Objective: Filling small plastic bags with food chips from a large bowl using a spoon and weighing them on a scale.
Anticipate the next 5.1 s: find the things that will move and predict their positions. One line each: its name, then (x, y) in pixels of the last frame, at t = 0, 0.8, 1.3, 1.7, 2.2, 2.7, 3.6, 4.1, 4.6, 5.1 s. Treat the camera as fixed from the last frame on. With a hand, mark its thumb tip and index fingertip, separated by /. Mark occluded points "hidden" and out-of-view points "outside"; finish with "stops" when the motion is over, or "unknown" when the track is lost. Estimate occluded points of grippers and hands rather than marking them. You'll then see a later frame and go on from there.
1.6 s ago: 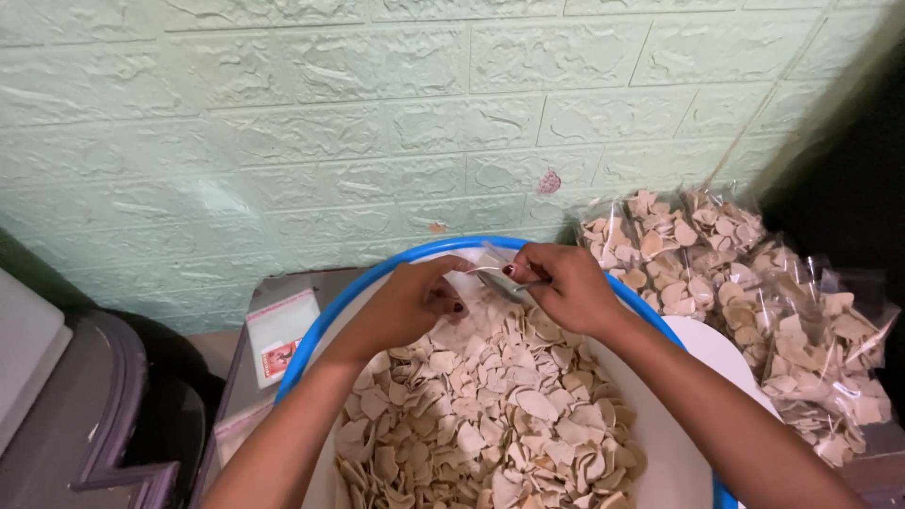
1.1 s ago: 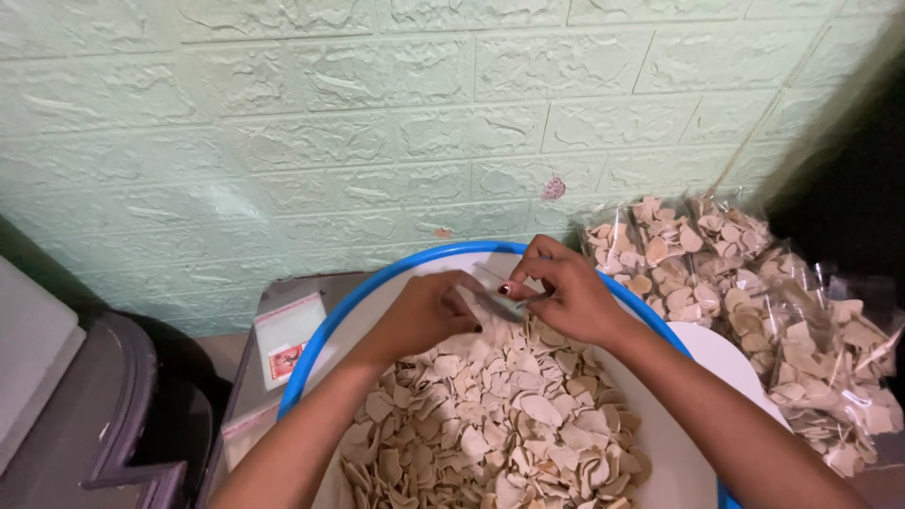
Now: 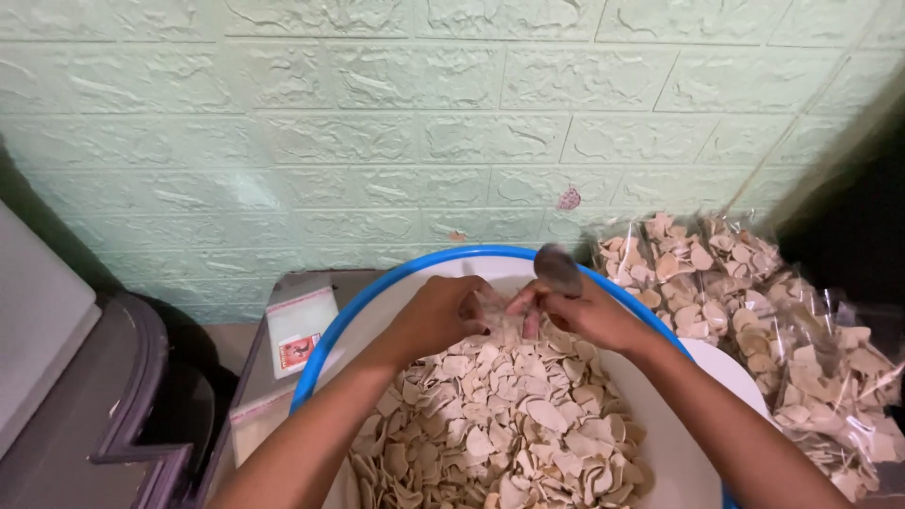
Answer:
small clear plastic bag: (501, 317) (488, 319) (467, 328) (465, 323) (472, 317) (482, 312) (486, 324) (483, 339) (485, 324) (489, 337)
metal spoon: (560, 280) (504, 344) (513, 358) (506, 377) (506, 371) (510, 361) (517, 340) (539, 305) (549, 371) (547, 411)
left hand: (484, 333)/(491, 298) (484, 340)/(491, 289) (455, 289)/(463, 290) (459, 300)/(449, 320) (455, 292)/(450, 318) (467, 302)/(471, 280) (482, 373)/(500, 325) (473, 364)/(474, 324) (481, 351)/(482, 299) (486, 351)/(488, 317)
right hand: (541, 306)/(516, 313) (514, 349)/(492, 292) (514, 348)/(489, 308) (515, 344)/(483, 335) (514, 330)/(483, 329) (518, 322)/(489, 319) (523, 337)/(516, 304) (567, 300)/(563, 301) (578, 349)/(571, 361) (556, 402)/(553, 411)

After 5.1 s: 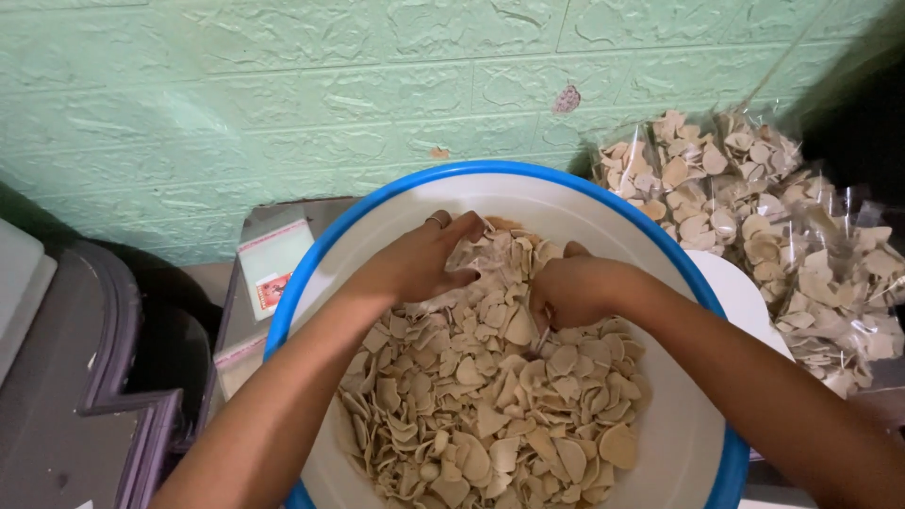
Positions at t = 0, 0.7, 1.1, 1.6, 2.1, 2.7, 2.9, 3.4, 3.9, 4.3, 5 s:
small clear plastic bag: (478, 262) (478, 265) (478, 263) (478, 261) (479, 257) (493, 258) (490, 256) (479, 253) (470, 236) (475, 231) (480, 247)
metal spoon: (543, 334) (535, 348) (532, 353) (531, 385) (528, 299) (546, 210) (539, 211) (556, 186) (580, 274) (554, 325) (547, 355)
left hand: (476, 277)/(476, 240) (474, 283)/(477, 248) (475, 285)/(475, 248) (480, 270)/(468, 243) (474, 258)/(470, 251) (489, 285)/(482, 252) (500, 286)/(485, 241) (466, 241)/(468, 236) (452, 231)/(452, 227) (469, 226)/(469, 228) (477, 242)/(480, 243)
right hand: (552, 324)/(549, 333) (546, 331)/(539, 340) (544, 336)/(538, 348) (543, 365)/(533, 375) (535, 267)/(555, 268) (562, 183)/(594, 197) (555, 187)/(585, 194) (580, 164)/(603, 174) (601, 246)/(602, 257) (574, 292)/(576, 298) (553, 336)/(560, 331)

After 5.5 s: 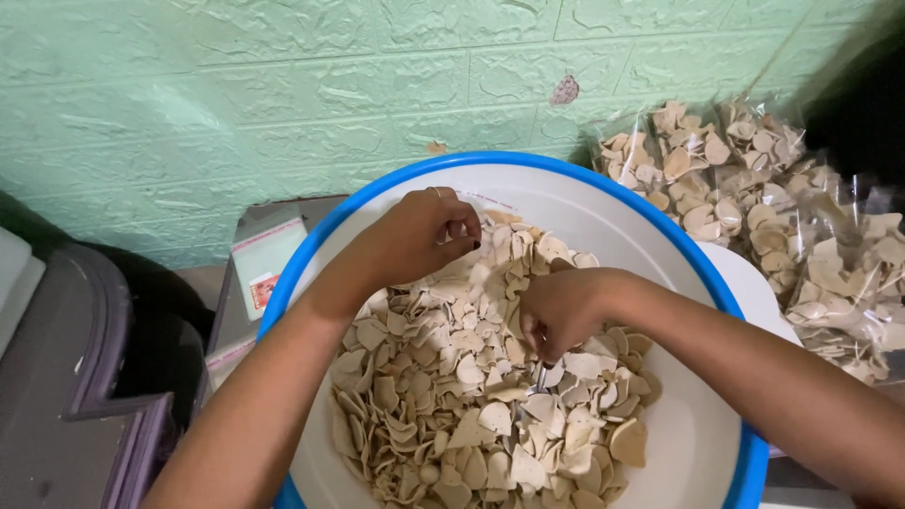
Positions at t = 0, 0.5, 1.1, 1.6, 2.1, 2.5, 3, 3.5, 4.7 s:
small clear plastic bag: (475, 243) (477, 243) (482, 247) (476, 246) (475, 230) (471, 219) (473, 216) (468, 224) (471, 231)
metal spoon: (542, 378) (534, 310) (537, 184) (550, 169) (560, 194) (560, 185) (539, 267) (533, 270) (509, 302)
left hand: (472, 240)/(473, 242) (475, 242)/(476, 241) (476, 245)/(477, 242) (471, 240)/(472, 236) (472, 230)/(473, 230) (464, 223)/(465, 222) (466, 217)/(465, 218) (469, 227)/(467, 228) (471, 235)/(471, 237)
right hand: (546, 367)/(547, 356) (518, 279)/(535, 288) (558, 172)/(583, 176) (579, 165)/(602, 158) (588, 184)/(606, 178) (589, 175)/(595, 170) (555, 251)/(566, 254) (556, 250)/(568, 251) (514, 282)/(536, 281)

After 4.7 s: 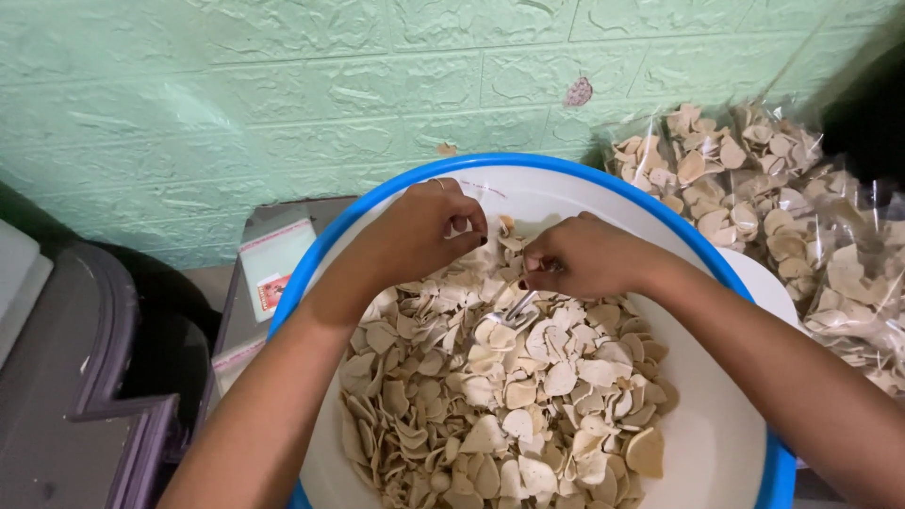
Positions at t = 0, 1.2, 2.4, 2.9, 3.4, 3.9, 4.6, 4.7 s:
small clear plastic bag: (481, 233) (489, 249) (485, 250) (485, 249) (484, 250) (485, 248) (492, 249) (493, 249)
metal spoon: (519, 305) (539, 168) (562, 316) (563, 335) (552, 359) (543, 297) (523, 187) (523, 179)
right hand: (524, 285)/(546, 285) (577, 170)/(599, 162) (578, 307)/(592, 295) (581, 312)/(594, 297) (563, 341)/(579, 318) (554, 259)/(576, 262) (562, 188)/(571, 177) (562, 184)/(574, 172)

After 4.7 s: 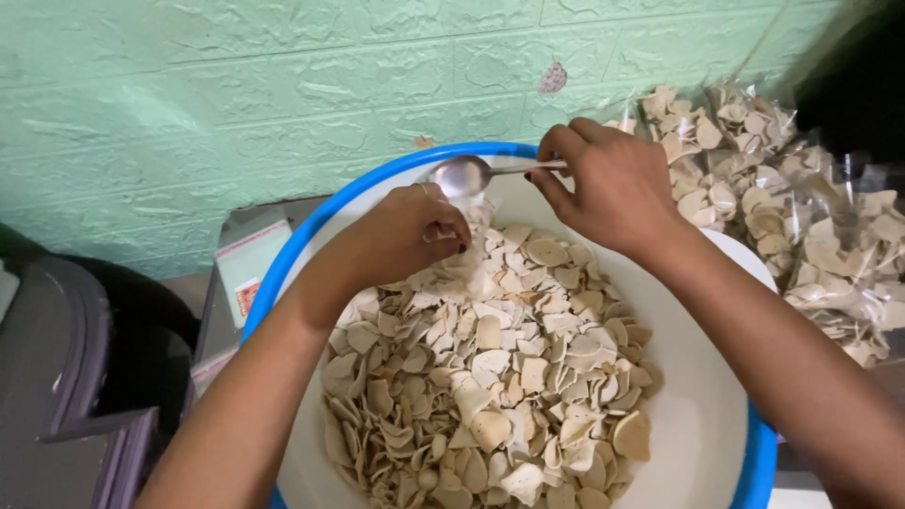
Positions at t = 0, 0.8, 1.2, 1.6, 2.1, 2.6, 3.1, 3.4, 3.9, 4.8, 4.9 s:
small clear plastic bag: (471, 243) (484, 221) (474, 228) (455, 230) (455, 232) (459, 235) (461, 239) (465, 238) (475, 251) (472, 228) (468, 201)
metal spoon: (498, 171) (508, 121) (502, 194) (529, 272) (510, 316) (518, 347) (521, 316) (540, 211) (528, 181) (487, 246) (492, 242)
left hand: (461, 245)/(466, 242) (470, 233)/(476, 223) (457, 234)/(462, 227) (442, 230)/(449, 228) (447, 232)/(452, 230) (451, 240)/(455, 237) (451, 237)/(459, 239) (455, 242)/(461, 242) (463, 255)/(468, 253) (476, 246)/(479, 208) (481, 241)/(464, 163)
right hand: (538, 174)/(549, 161) (531, 180)/(539, 190) (533, 163)/(553, 189) (545, 250)/(575, 238) (518, 305)/(540, 286) (518, 333)/(544, 309) (523, 285)/(559, 280) (563, 165)/(608, 190) (566, 133)/(593, 160) (512, 244)/(504, 228) (518, 225)/(508, 214)

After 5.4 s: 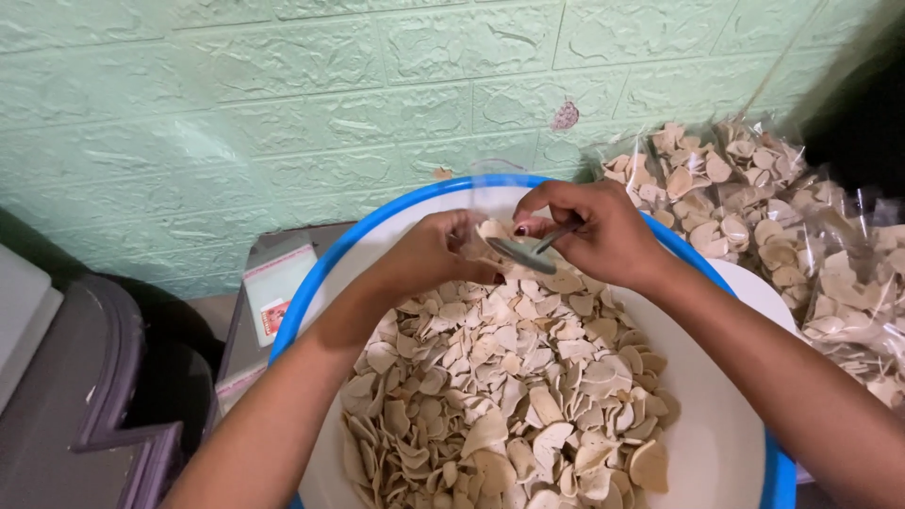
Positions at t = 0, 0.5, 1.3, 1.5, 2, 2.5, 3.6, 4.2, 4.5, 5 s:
small clear plastic bag: (496, 223) (483, 225) (476, 207) (473, 203) (467, 184) (464, 193) (471, 205) (468, 209) (471, 214) (467, 245)
metal spoon: (542, 246) (522, 269) (548, 167) (540, 174) (518, 238) (579, 244) (530, 281) (544, 334) (541, 347) (536, 274)
left hand: (496, 280)/(483, 229) (504, 268)/(491, 234) (487, 269)/(485, 214) (486, 260)/(482, 211) (489, 248)/(474, 182) (476, 250)/(471, 195) (479, 262)/(478, 207) (476, 266)/(475, 211) (473, 266)/(480, 220) (448, 290)/(460, 235)
right hand: (528, 227)/(525, 218) (520, 227)/(529, 216) (587, 203)/(576, 185) (583, 198)/(573, 184) (543, 227)/(563, 218) (613, 227)/(607, 229) (547, 273)/(555, 264) (562, 318)/(566, 314) (556, 331)/(564, 324) (546, 239)/(568, 248)

